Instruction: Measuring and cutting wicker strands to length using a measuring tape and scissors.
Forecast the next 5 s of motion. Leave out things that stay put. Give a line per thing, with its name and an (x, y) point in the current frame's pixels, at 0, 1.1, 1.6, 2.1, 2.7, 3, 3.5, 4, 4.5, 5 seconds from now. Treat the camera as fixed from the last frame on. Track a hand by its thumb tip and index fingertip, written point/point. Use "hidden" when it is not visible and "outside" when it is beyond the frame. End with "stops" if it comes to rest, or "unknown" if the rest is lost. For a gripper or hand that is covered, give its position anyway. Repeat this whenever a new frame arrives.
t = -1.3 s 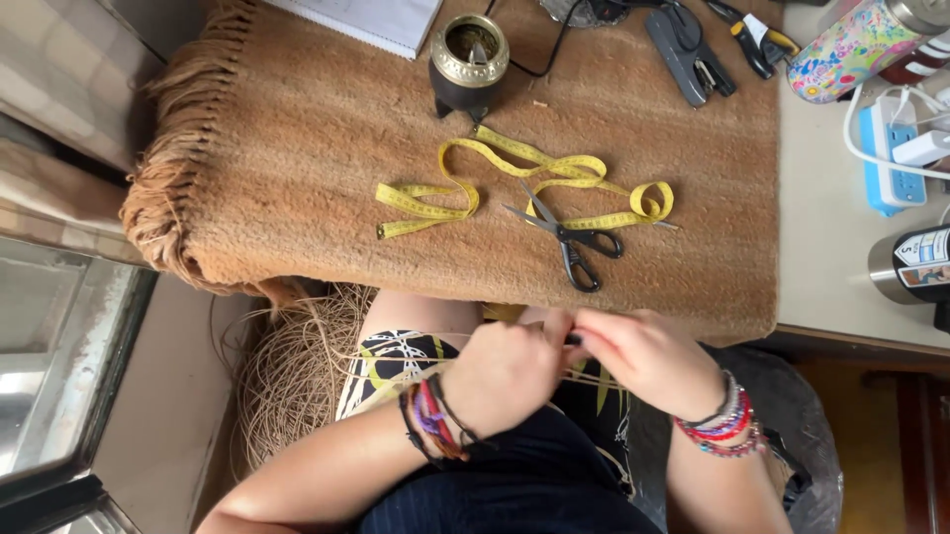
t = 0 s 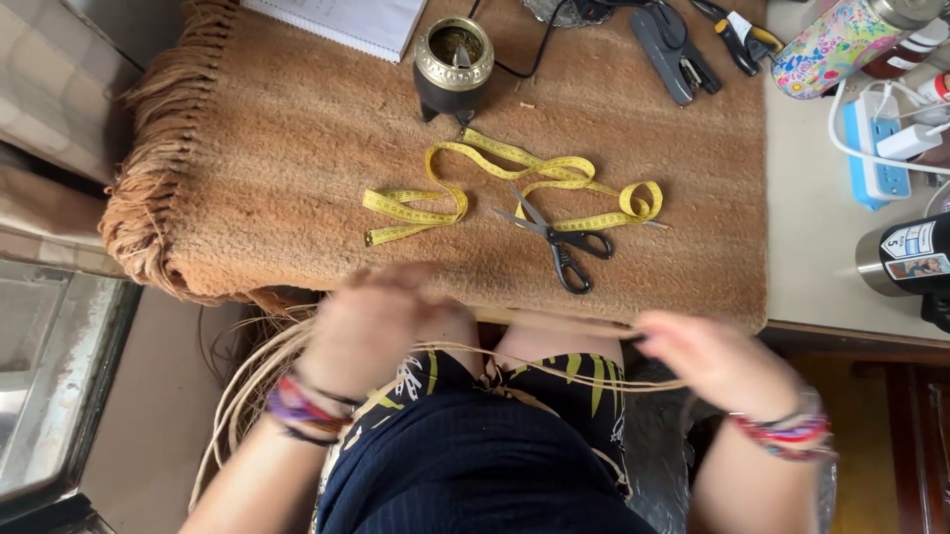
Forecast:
bunch of wicker strands: (542, 322) (552, 294) (562, 335) (550, 326) (546, 320) (563, 320) (556, 340) (535, 301) (545, 296) (558, 319)
left hand: (460, 325)/(454, 288) (409, 280)/(437, 273) (543, 340)/(527, 337) (526, 353)/(509, 302) (416, 323)/(455, 328) (506, 326)/(524, 317) (555, 368)/(551, 288) (423, 300)/(421, 303) (420, 301)/(443, 288) (509, 338)/(521, 330)
right hand: (649, 344)/(635, 329) (694, 332)/(676, 310) (602, 339)/(593, 333) (613, 336)/(598, 324) (661, 340)/(646, 331) (628, 334)/(613, 320) (584, 340)/(574, 332) (665, 323)/(659, 327) (664, 322)/(651, 317) (602, 330)/(589, 321)

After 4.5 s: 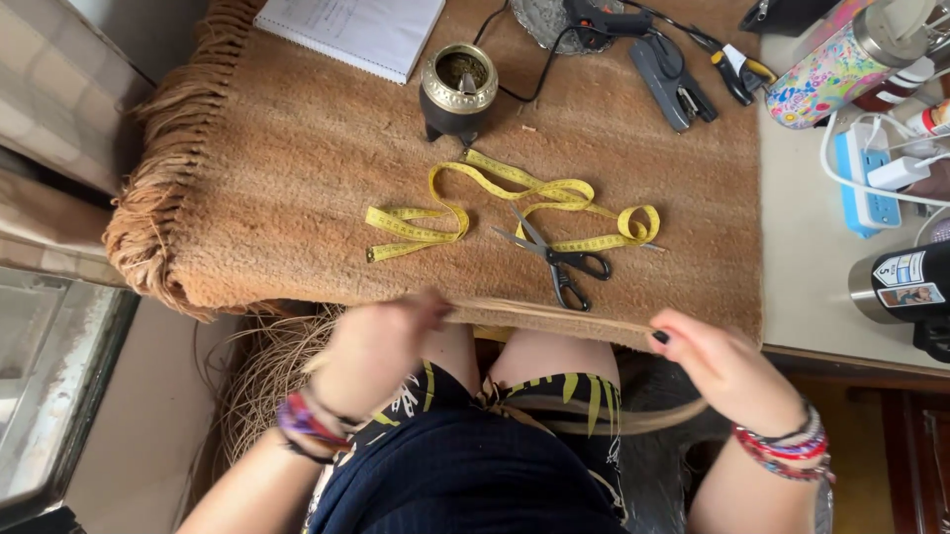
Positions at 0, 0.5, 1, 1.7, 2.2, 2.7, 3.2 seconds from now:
black-handled scissors: (554, 258) (554, 258) (554, 258) (554, 258) (560, 264) (560, 337) (537, 329)
bunch of wicker strands: (546, 313) (559, 336) (539, 345) (544, 330) (468, 298) (446, 280) (472, 342)
left hand: (423, 315)/(446, 302) (511, 354)/(522, 346) (501, 340)/(484, 344) (529, 343)/(523, 350) (476, 305)/(475, 315) (452, 290)/(452, 304) (485, 341)/(476, 369)
right hand: (664, 341)/(651, 336) (603, 348)/(590, 339) (601, 357)/(573, 341) (572, 327)/(549, 310) (577, 301)/(576, 264) (573, 379)/(538, 364) (535, 364)/(532, 374)

